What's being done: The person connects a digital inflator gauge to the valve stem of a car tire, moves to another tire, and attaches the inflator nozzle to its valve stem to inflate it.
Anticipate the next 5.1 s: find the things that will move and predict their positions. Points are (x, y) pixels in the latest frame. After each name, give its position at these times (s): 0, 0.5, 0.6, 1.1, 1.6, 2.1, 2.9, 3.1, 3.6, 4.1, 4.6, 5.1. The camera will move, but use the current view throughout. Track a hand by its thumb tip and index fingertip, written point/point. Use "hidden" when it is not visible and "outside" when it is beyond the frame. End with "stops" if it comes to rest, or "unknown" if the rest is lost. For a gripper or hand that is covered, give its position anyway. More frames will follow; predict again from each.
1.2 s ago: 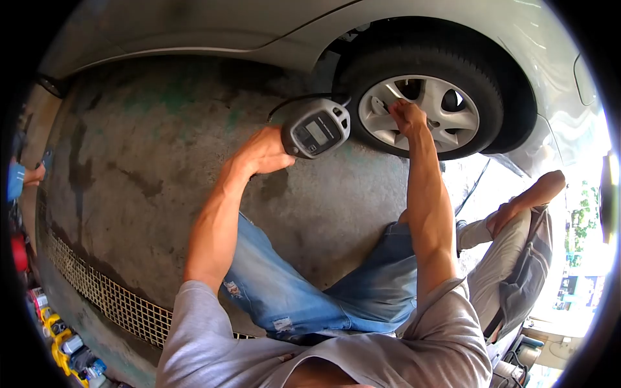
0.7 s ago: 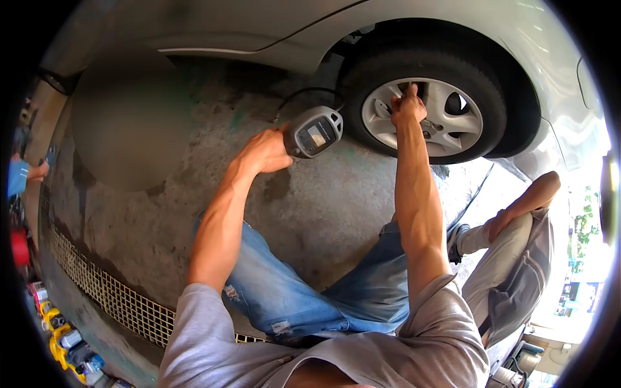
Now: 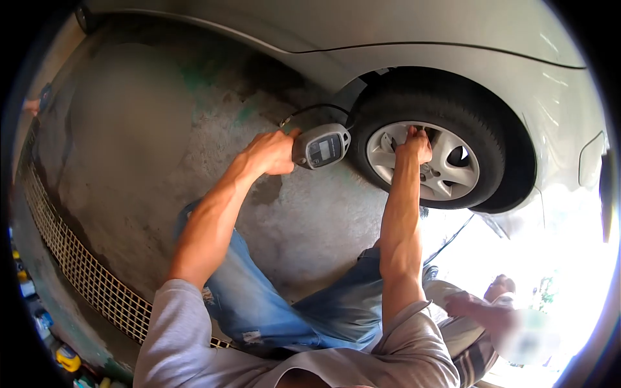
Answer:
right hand: (420, 130)/(420, 129) (420, 132)/(422, 131) (421, 130)/(422, 129) (428, 128)/(423, 126) (432, 133)/(427, 130) (435, 132)/(432, 131) (438, 133)/(432, 130) (437, 134)/(432, 133) (434, 131)/(429, 132) (430, 130)/(424, 127) (421, 129)/(422, 127) (436, 132)/(433, 130)

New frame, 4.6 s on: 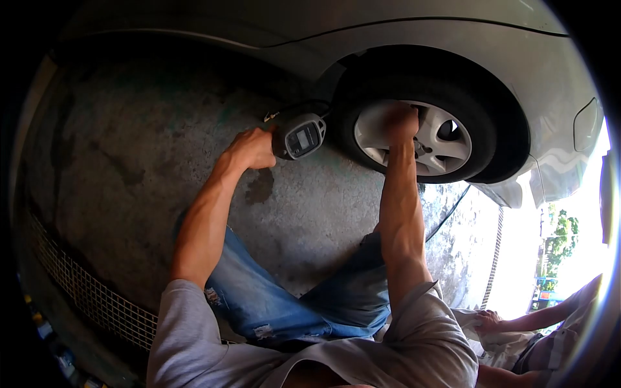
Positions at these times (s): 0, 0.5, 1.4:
right hand: (396, 105)/(397, 103) (411, 106)/(407, 104) (409, 104)/(405, 103)

